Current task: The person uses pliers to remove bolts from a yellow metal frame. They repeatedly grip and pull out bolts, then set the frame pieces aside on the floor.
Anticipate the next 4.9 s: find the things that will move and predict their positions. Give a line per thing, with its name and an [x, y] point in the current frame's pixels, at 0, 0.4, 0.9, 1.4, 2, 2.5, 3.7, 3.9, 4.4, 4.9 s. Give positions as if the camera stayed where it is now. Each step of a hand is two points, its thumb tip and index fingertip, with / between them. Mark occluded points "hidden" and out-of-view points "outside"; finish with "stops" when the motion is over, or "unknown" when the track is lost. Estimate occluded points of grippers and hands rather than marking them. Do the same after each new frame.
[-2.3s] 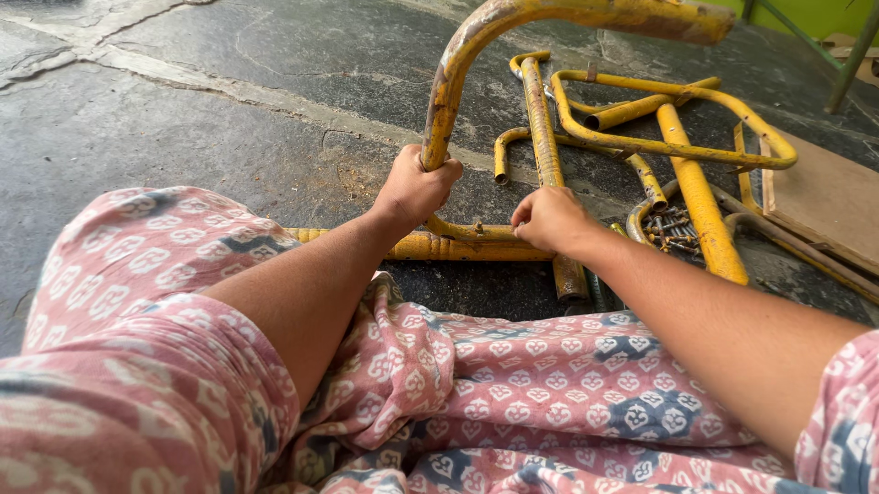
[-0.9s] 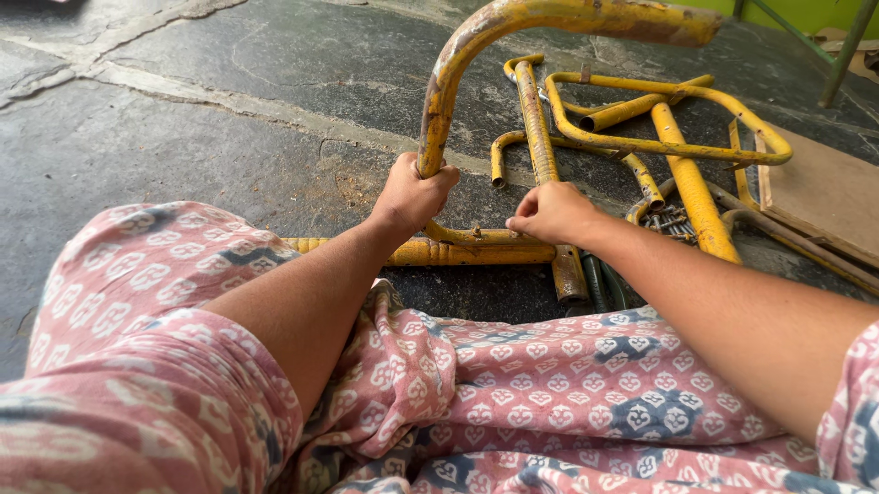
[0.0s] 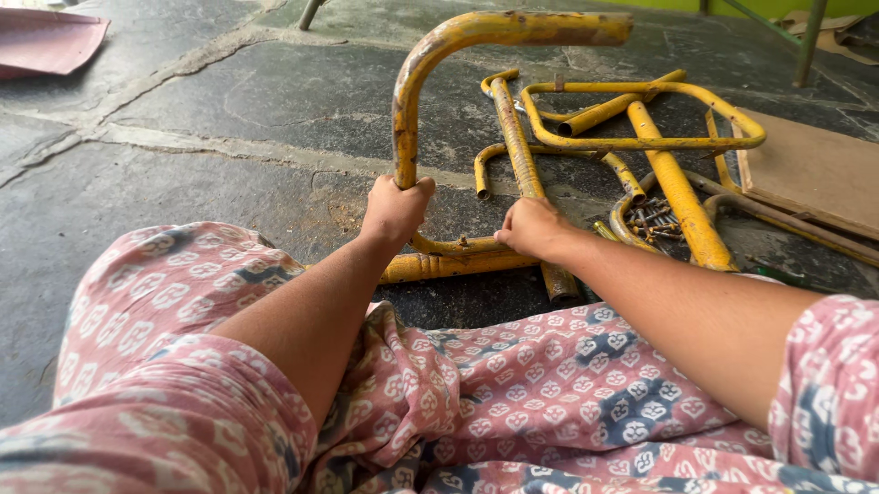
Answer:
left hand: [428, 185]/[416, 204] [437, 204]/[423, 212] [434, 199]/[429, 214] [432, 197]/[425, 217] stops

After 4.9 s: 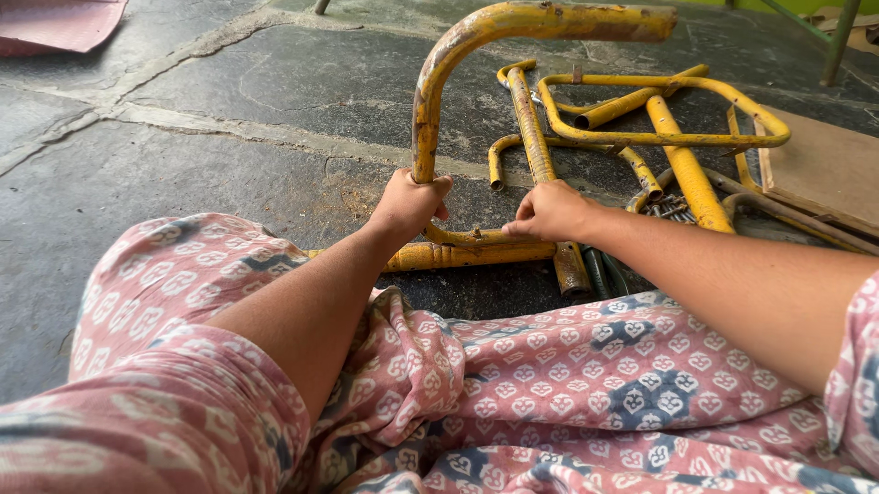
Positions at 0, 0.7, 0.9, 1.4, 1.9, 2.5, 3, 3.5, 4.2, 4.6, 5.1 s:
curved yellow metal tube: [426, 113] [372, 99] [374, 101] [384, 104] stops
long thick yellow pipe: [419, 257] [395, 255] stops
left hand: [448, 179]/[440, 201] [403, 169]/[400, 185] [406, 166]/[404, 180] [409, 171]/[404, 188] stops
right hand: [511, 235]/[522, 222] [567, 231]/[563, 231] [503, 219]/[514, 225] [482, 228]/[492, 217] [483, 228]/[497, 225] [503, 231]/[493, 225] [490, 235]/[484, 232] [497, 235]/[485, 238] [490, 234]/[489, 232] [495, 230]/[489, 237] [481, 234]/[482, 205]

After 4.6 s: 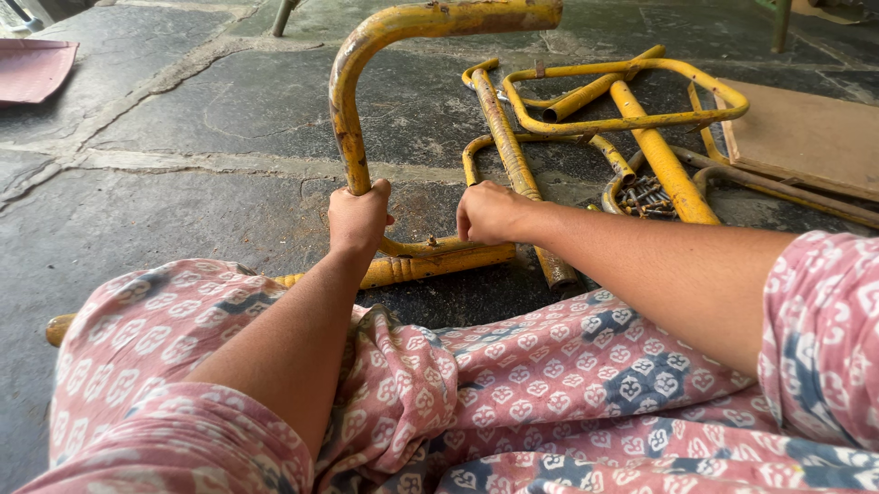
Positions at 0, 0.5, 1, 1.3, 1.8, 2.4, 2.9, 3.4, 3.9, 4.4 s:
right hand: [473, 236]/[468, 242] [459, 241]/[458, 211] [469, 236]/[471, 234] [465, 235]/[478, 234] [473, 236]/[468, 228] [467, 240]/[479, 231] [466, 228]/[470, 228] [468, 234]/[467, 237] [484, 215]/[459, 206] [493, 201]/[473, 197]

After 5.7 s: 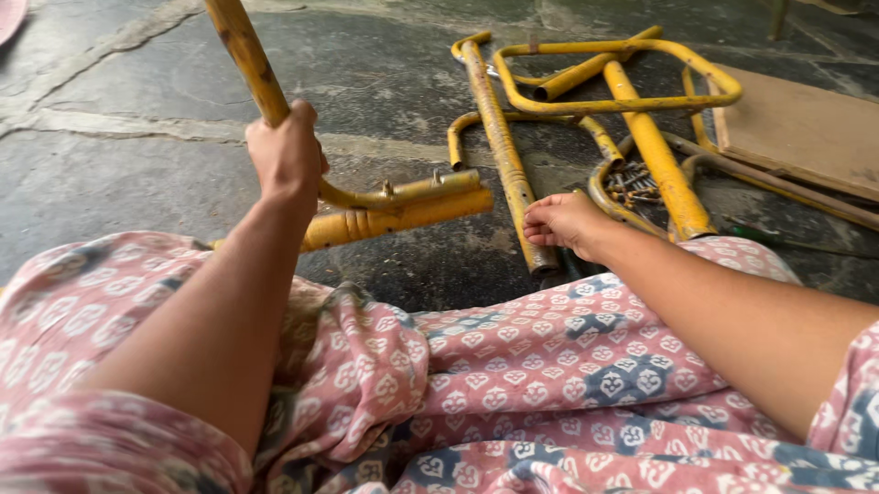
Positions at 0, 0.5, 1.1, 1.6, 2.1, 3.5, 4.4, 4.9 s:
curved yellow metal tube: [261, 80] [268, 71] [266, 73] [272, 79] [273, 89] [279, 92] [254, 87] [260, 87]
green-handled pliers: [573, 265] [573, 265] [573, 265] [573, 265] [559, 198] [378, 196] [280, 183] [332, 155]
left hand: [304, 113]/[310, 131] [317, 112]/[316, 127] [307, 117]/[304, 133] [311, 111]/[309, 133] [309, 118]/[308, 143] [312, 126]/[314, 145] [291, 113]/[299, 134] [285, 110]/[295, 139]
right hand: [530, 214]/[529, 215] [499, 175]/[496, 177] [428, 176]/[431, 173] [572, 247]/[600, 241] [569, 192]/[568, 197] [451, 192]/[452, 183] [430, 146]/[439, 154] [449, 152]/[460, 155]

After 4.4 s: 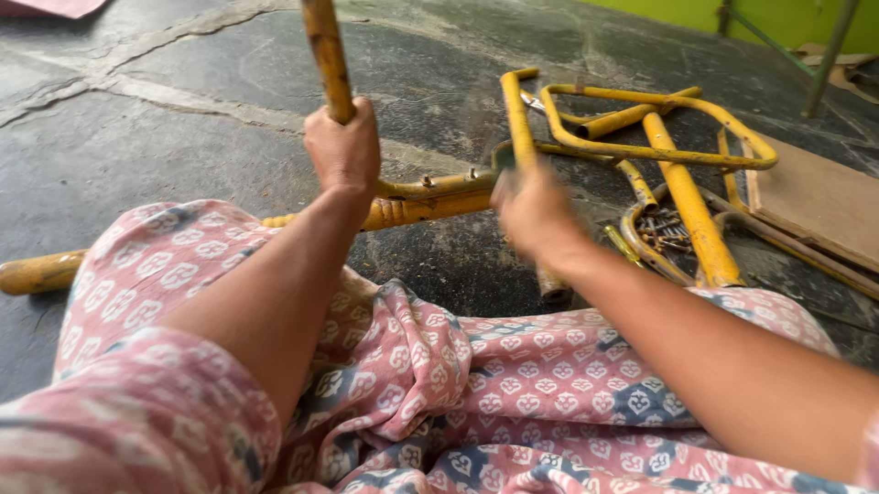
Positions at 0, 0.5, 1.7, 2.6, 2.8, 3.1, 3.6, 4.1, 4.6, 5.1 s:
curved yellow metal tube: [334, 80] [342, 80] [334, 83] [362, 91] [348, 86] [354, 89] [341, 88] [328, 87] [293, 83] [285, 78]
long thick yellow pipe: [383, 213] [389, 213] [380, 212] [394, 225] [391, 218] [388, 225] [384, 223] [360, 238] [335, 232] [321, 229]
green-handled pliers: [503, 162] [512, 149] [501, 181] [493, 215] [513, 113] [496, 208] [515, 211] [513, 240] [488, 253] hidden
long metal bolt: [472, 174] [472, 174] [472, 174] [472, 174] [472, 174] [472, 174] [472, 174] [472, 174] [454, 208] [436, 240]
left hand: [363, 108]/[366, 128] [360, 105]/[362, 133] [356, 108]/[360, 135] [376, 120]/[375, 148] [370, 116]/[370, 144] [371, 119]/[372, 144] [360, 119]/[364, 139] [345, 119]/[342, 131] [308, 108]/[311, 120] [309, 93]/[311, 110]
right hand: [492, 158]/[499, 167] [505, 167]/[514, 171] [499, 202]/[503, 205] [493, 194]/[488, 218] [531, 120]/[512, 126] [501, 187]/[498, 216] [521, 195]/[512, 223] [509, 260]/[528, 233] [485, 274]/[498, 244] [438, 218]/[429, 232]

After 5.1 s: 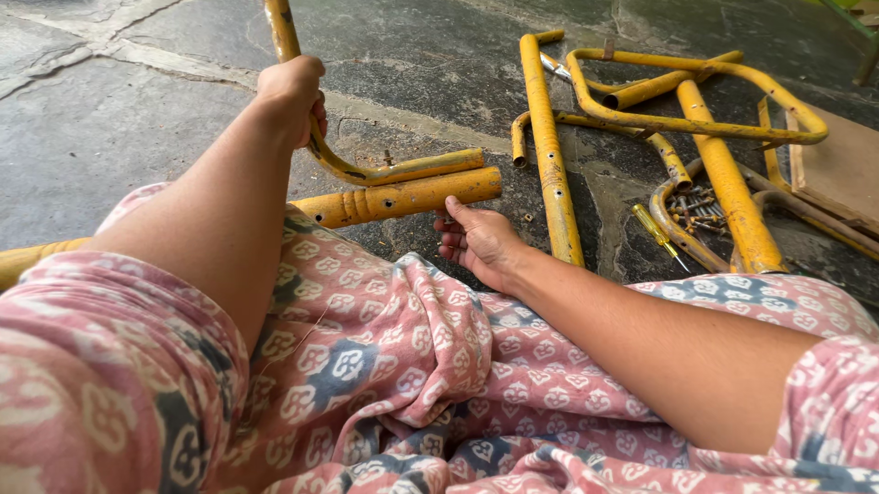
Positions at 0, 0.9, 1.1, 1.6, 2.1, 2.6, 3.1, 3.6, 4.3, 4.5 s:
curved yellow metal tube: [288, 49] [312, 82] [333, 99] [346, 143] stops
long thick yellow pipe: [330, 211] [335, 208] [329, 209] [423, 202] [410, 213] stops
long metal bolt: [448, 222] [447, 223] [454, 215] [466, 219] [479, 213] [472, 180] [415, 124] [464, 153] [498, 139] [502, 146]
left hand: [316, 67]/[318, 86] [326, 98]/[311, 112] [360, 142]/[345, 138] [406, 233]/[402, 186] [392, 240]/[390, 188] [484, 171]/[486, 191] [410, 140]/[429, 139] [457, 159]/[464, 168] [482, 146]/[496, 158] [483, 154]/[497, 163]
right hand: [451, 199]/[441, 214] [444, 207]/[440, 219] [451, 201]/[448, 210] [456, 223]/[456, 229] [475, 236]/[474, 244] [478, 214]/[477, 223] [534, 233]/[524, 222] [542, 178]/[536, 173] [518, 144]/[515, 129] [519, 142]/[514, 129]

